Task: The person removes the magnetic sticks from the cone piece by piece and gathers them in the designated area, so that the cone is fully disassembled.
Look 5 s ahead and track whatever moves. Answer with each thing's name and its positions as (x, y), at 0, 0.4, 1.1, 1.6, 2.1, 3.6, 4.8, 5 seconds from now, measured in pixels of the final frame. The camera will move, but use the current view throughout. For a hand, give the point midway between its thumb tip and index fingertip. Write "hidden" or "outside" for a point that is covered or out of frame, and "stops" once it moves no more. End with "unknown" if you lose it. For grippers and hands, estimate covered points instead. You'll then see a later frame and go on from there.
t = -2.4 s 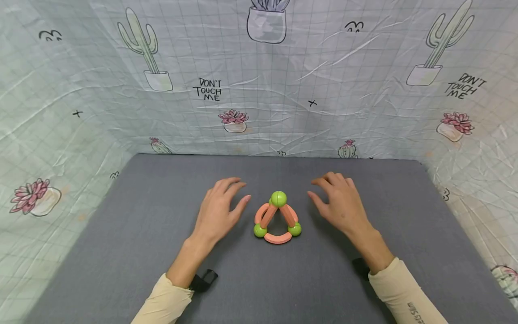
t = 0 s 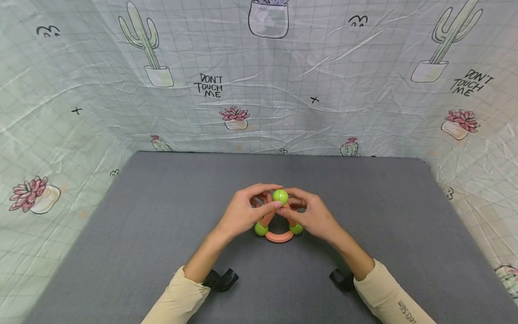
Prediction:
green magnetic ball: (280, 196) (281, 196) (281, 197) (280, 196) (275, 195) (245, 189) (222, 188) (218, 187)
left hand: (279, 198) (281, 199) (283, 200) (283, 201) (278, 199) (246, 190) (222, 189) (218, 187)

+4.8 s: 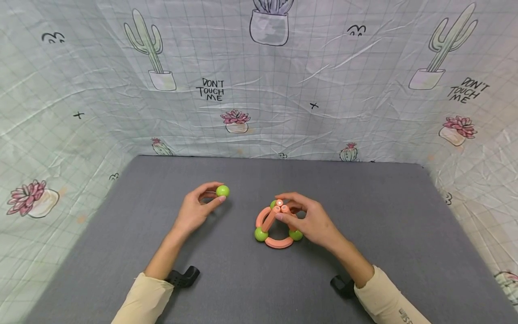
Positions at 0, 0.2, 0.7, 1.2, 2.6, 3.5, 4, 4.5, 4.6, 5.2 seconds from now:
green magnetic ball: (223, 191) (218, 190) (210, 189) (202, 190) stops
left hand: (223, 192) (218, 190) (209, 189) (199, 191) (197, 191) (240, 197) (262, 210) (271, 214) (272, 214) (266, 212)

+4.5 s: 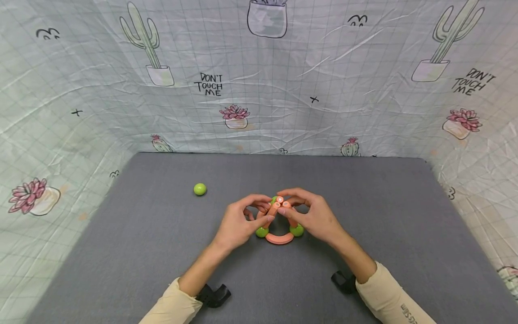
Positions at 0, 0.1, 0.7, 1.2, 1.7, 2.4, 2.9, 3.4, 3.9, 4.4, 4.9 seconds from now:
straight orange magnetic stick: (270, 215) (270, 215) (265, 214) (255, 215) (247, 218) (238, 224) (238, 228) (238, 231) (246, 232) stops
left hand: (271, 210) (272, 210) (266, 209) (255, 211) (244, 215) (235, 224) (235, 225) (233, 229) (238, 219) (257, 200) (268, 196)

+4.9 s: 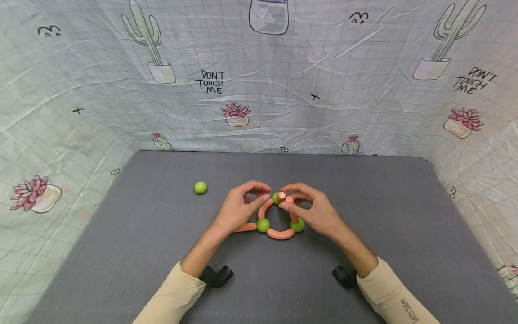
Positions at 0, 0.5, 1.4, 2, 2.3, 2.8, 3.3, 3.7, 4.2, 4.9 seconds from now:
straight orange magnetic stick: (293, 212) (293, 212) (296, 212) (299, 211) (300, 211) (300, 210) (301, 210) (301, 207) (305, 208) (312, 214)
straight orange magnetic stick: (282, 195) (281, 195) (282, 196) (283, 202) (283, 206) (284, 213) (282, 213) (276, 212) stops
left hand: (269, 194) (273, 193) (280, 196) (280, 202) (281, 208) (283, 220) (281, 222) (276, 220) stops
right hand: (280, 199) (281, 200) (285, 201) (291, 203) (293, 204) (296, 204) (299, 202) (300, 203) (307, 207) (315, 216)

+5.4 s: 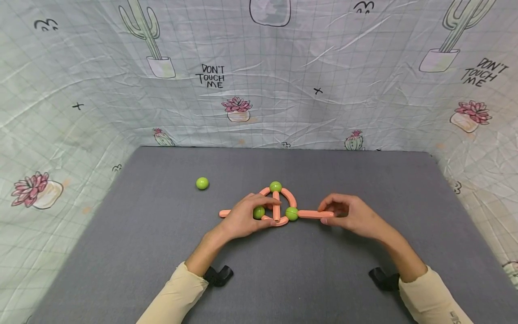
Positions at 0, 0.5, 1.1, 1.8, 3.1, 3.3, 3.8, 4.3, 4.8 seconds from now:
straight orange magnetic stick: (276, 206) (276, 206) (276, 207) (278, 207) (280, 207) (281, 207) (279, 205) (277, 204) (265, 194)
left hand: (277, 215) (276, 215) (276, 215) (278, 216) (285, 215) (285, 214) (282, 210) (279, 209) (267, 195)
right hand: (319, 218) (320, 221) (320, 226) (313, 217) (284, 194) (282, 192) (277, 190) stops

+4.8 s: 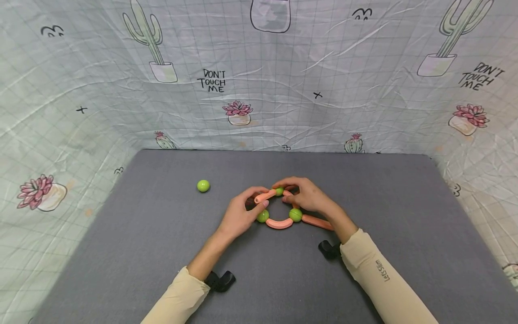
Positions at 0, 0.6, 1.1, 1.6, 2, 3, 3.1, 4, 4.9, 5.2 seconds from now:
straight orange magnetic stick: (265, 196) (261, 192) (261, 192) (259, 191) (256, 188) (232, 191) (230, 192) (209, 197) (203, 200) (201, 200)
left hand: (267, 198) (260, 193) (260, 193) (257, 192) (252, 188) (227, 191) (225, 192) (203, 197) (197, 200) (195, 199)

